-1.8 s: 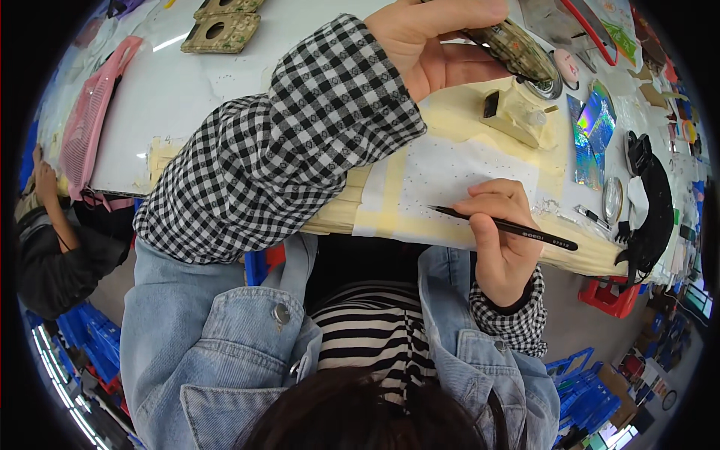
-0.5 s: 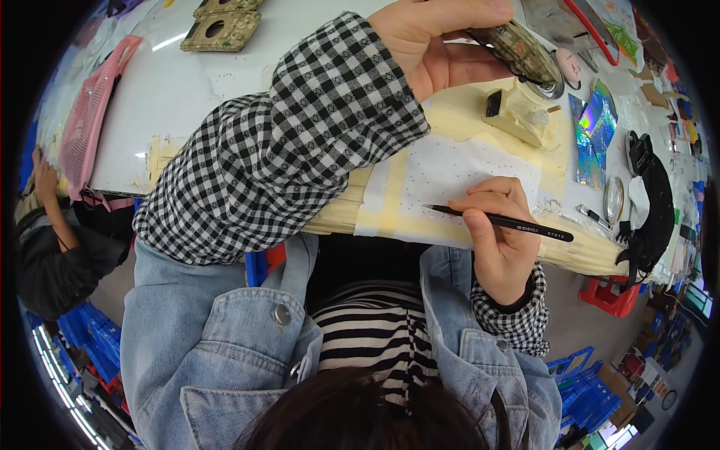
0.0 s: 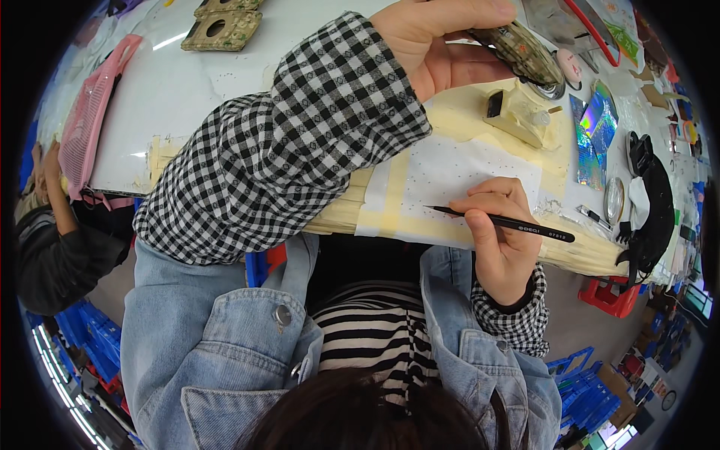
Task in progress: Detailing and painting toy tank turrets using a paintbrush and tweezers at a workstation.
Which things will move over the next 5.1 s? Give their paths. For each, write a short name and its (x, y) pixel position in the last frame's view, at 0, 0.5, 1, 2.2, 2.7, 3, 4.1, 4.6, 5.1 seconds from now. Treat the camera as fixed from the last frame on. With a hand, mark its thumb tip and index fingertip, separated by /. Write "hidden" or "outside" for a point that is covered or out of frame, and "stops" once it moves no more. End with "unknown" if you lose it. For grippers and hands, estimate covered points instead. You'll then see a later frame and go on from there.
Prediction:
camouflage toy tank hull: (520, 51) (514, 46) (503, 52) stops
black tweezers: (503, 222) (520, 223) (647, 197) (631, 168) (629, 168) (628, 168) hidden (625, 174) (625, 173)
left hand: (502, 5)/(507, 14) outside/(513, 11) (487, 26)/(502, 21) (494, 27)/(502, 22) unknown
right hand: (461, 214)/(460, 203) (494, 214)/(482, 205) (630, 164)/(618, 140) (601, 130)/(590, 110) stops

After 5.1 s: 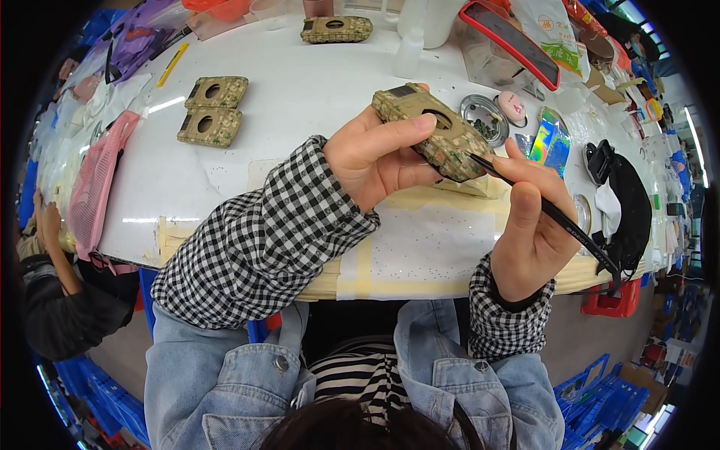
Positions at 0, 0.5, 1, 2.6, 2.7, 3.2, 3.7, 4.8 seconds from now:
camouflage toy tank hull: (434, 132) (434, 131) (435, 131) (425, 124) (431, 129) (444, 147) (443, 147) (425, 126)
black tweezers: (548, 207) (548, 206) (548, 206) (550, 217) (597, 230) (546, 197) hidden (531, 201)
thin needle applicator with wooden handle: hidden hidden hidden (509, 161) (562, 179) (498, 155) hidden (493, 167)
left hand: (420, 112)/(437, 95) (421, 111)/(438, 96) (419, 112)/(438, 97) (390, 90)/(435, 104) (397, 94)/(441, 109) (414, 107)/(456, 123) (414, 107)/(457, 125) (388, 90)/(440, 106)

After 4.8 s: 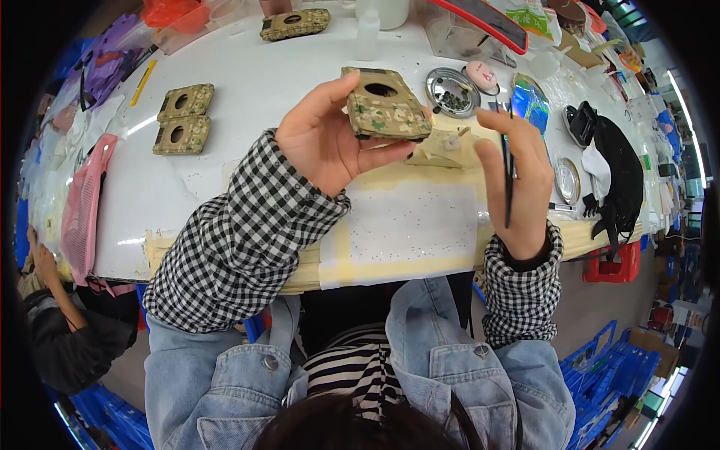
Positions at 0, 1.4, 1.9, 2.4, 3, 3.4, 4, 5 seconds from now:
camouflage toy tank hull: (386, 103) (381, 97) hidden hidden (391, 109) (401, 119) stops
black tweezers: (509, 166) (509, 246) (509, 245) (507, 245) (554, 209) (530, 172) (518, 166) (515, 166)
right hand: (487, 143)/(491, 118) (493, 239)/(478, 240) (492, 239)/(477, 240) (490, 239)/(475, 240) (567, 202)/(529, 193) (500, 153)/(471, 135) (484, 145)/(457, 132) (484, 145)/(457, 132)

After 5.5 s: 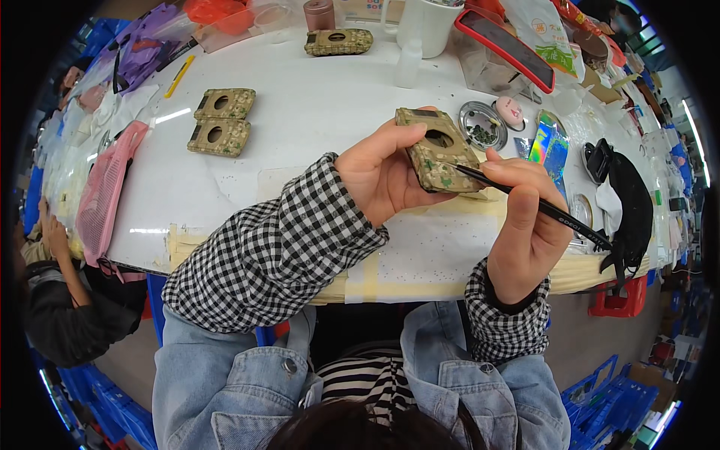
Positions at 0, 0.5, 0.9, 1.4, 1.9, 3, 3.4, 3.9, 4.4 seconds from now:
black tweezers: (539, 204) (536, 202) (535, 203) (536, 202) (536, 201) (581, 214) (529, 202) (547, 210) (544, 193)
thin needle applicator with wooden handle: (493, 174) (493, 174) (493, 174) (493, 174) (493, 174) (493, 174) (493, 174) (508, 169) (499, 167)
right hand: (515, 185)/(493, 170) (507, 183)/(488, 172) (508, 182)/(489, 171) (508, 182)/(489, 171) (511, 185)/(490, 170) (579, 211)/(560, 170) (509, 178)/(516, 164) (525, 172)/(530, 169) (511, 165)/(510, 153)

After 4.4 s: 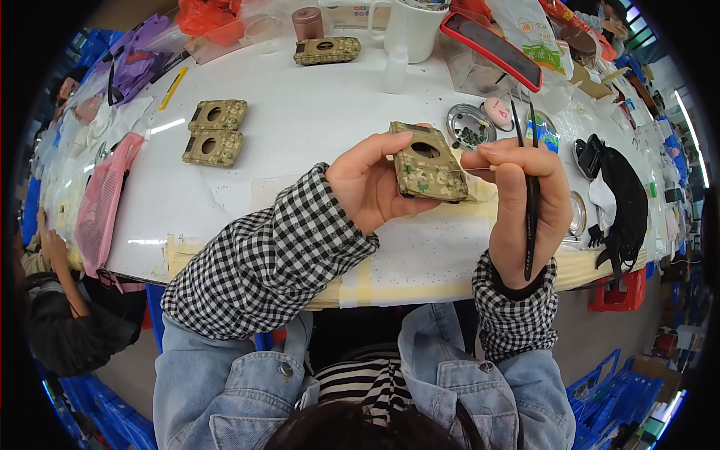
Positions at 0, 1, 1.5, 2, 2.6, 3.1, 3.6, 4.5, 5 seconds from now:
camouflage toy tank hull: (429, 161) (429, 163) (429, 163) (414, 144) (407, 132) (401, 128) (406, 131) stops
black tweezers: (531, 191) (525, 192) (524, 192) (529, 198) (547, 249) (510, 248) (502, 247) stops
left hand: (396, 131)/(433, 135) (399, 133)/(435, 135) (399, 131)/(435, 134) (380, 117)/(418, 117) (371, 106)/(416, 114) (363, 102)/(412, 112) (366, 104)/(414, 113) stops
right hand: (497, 166)/(496, 154) (489, 165)/(488, 158) (488, 166)/(488, 158) (510, 164)/(514, 161) (533, 241)/(542, 197) (488, 240)/(479, 237) (478, 238)/(472, 237) stops

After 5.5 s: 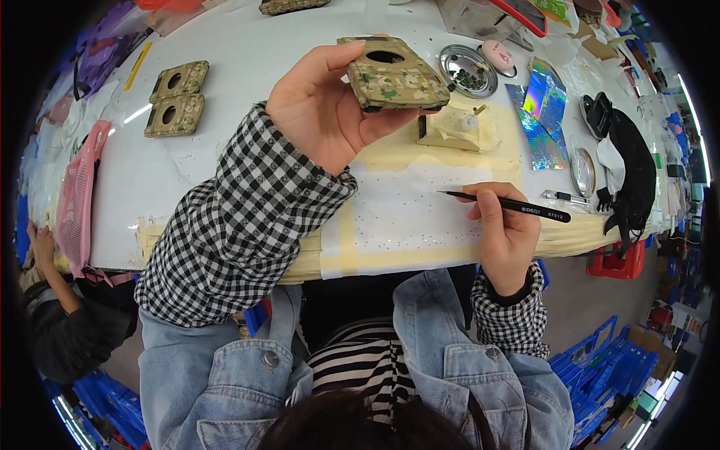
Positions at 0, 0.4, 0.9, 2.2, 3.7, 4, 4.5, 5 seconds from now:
black tweezers: (506, 204) (507, 204) (506, 203) (580, 114) (544, 89) stops
right hand: (484, 193)/(470, 192) (482, 193)/(473, 191) (485, 191)/(470, 192) (564, 97)/(520, 94) (519, 75)/(480, 83) stops

